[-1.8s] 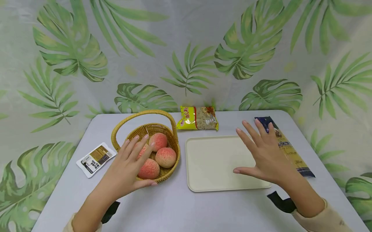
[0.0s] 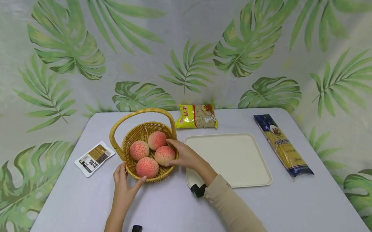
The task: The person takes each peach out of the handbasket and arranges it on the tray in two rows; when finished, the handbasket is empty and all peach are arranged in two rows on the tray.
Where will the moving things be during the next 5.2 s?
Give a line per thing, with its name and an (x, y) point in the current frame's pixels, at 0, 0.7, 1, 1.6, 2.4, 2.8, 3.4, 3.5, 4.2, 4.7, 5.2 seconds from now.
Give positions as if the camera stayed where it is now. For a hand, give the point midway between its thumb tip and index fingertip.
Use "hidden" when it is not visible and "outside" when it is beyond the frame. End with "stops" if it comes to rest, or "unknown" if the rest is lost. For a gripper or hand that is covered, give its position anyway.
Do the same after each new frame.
pink and yellow peach: (164, 156) (164, 156) (163, 156) (168, 146) (204, 143) stops
right hand: (168, 151) (165, 154) (165, 154) (171, 145) (205, 141) (206, 141) (200, 134) (195, 135) (163, 153) (157, 156) (154, 158)

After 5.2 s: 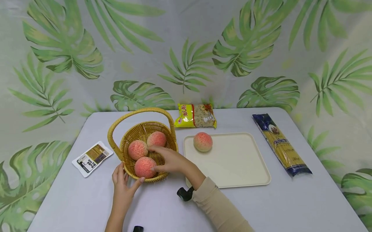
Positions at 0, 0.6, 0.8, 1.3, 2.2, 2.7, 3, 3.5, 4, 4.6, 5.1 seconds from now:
pink peach: (145, 168) (145, 168) (145, 167) (145, 167) (178, 141) (222, 135) (227, 141) stops
right hand: (152, 158) (148, 163) (148, 164) (147, 164) (181, 140) (224, 133) (229, 137) (230, 136) (232, 133) (196, 135) (166, 143)

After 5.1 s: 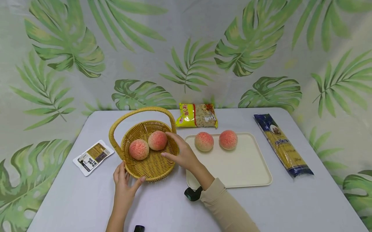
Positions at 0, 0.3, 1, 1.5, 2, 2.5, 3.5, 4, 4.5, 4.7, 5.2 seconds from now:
pink and yellow peach: (158, 140) (158, 140) (157, 140) (156, 141) (155, 141) (155, 141) (155, 142) (177, 144) (208, 158) (209, 164) (209, 167)
right hand: (167, 143) (161, 141) (158, 137) (157, 138) (156, 140) (157, 139) (156, 140) (179, 143) (210, 156) (211, 161) (210, 165)

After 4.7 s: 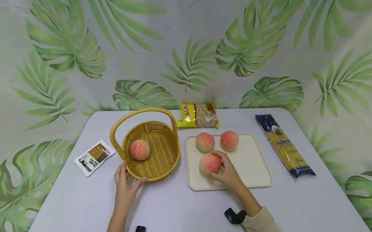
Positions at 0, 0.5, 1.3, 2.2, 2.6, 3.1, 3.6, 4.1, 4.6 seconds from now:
pink peach: (139, 150) (139, 150) (139, 150) (139, 150) (139, 150) (140, 150) (141, 151) (143, 153) (158, 147)
right hand: (212, 162) (211, 165) (199, 146) (152, 144) (147, 146) (141, 149) (141, 151) (143, 150) (160, 146)

